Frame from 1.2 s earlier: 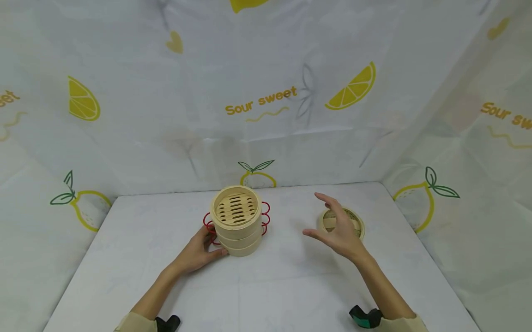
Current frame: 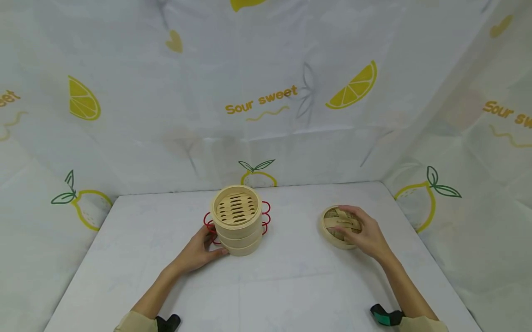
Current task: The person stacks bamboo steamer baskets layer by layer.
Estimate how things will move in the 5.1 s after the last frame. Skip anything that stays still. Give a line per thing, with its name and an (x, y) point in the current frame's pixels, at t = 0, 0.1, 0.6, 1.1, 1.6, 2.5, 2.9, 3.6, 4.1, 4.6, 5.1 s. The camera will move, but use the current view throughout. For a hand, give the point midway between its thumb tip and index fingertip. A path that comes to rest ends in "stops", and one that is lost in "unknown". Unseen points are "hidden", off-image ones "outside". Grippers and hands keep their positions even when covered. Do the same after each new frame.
round woven bamboo steamer lid: (343, 226) (343, 226) (343, 226) (343, 226) (344, 226) (343, 225) (340, 221) (336, 211) (329, 204) (321, 201) (310, 198)
right hand: (345, 220) (346, 220) (350, 221) (349, 224) (350, 224) (352, 222) (349, 218) (347, 207) (341, 201) (333, 198) (322, 196)

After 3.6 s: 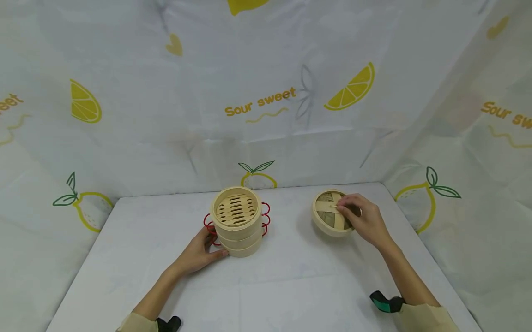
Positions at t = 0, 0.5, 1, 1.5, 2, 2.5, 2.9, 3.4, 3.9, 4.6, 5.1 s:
round woven bamboo steamer lid: (335, 212) (328, 204) (319, 201) (309, 199) (298, 197) (289, 197) (280, 198) (269, 199) (260, 199) (253, 200) (250, 201)
right hand: (346, 208) (340, 202) (332, 199) (321, 196) (312, 193) (301, 193) (293, 194) (283, 194) (273, 195) (265, 195) (262, 197)

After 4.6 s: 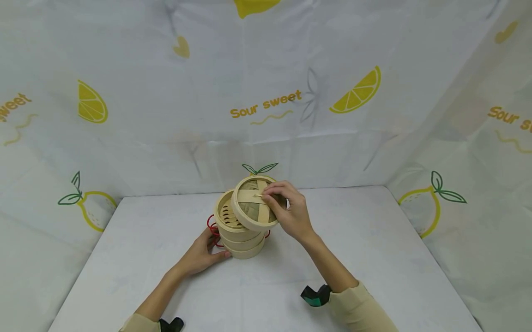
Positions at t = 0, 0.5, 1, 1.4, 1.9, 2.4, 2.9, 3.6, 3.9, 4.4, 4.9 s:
round woven bamboo steamer lid: (257, 202) (254, 203) (250, 204) (246, 204) (243, 202) (239, 200) (236, 201) stops
right hand: (269, 197) (266, 199) (261, 199) (258, 199) (254, 197) (249, 196) (246, 196) stops

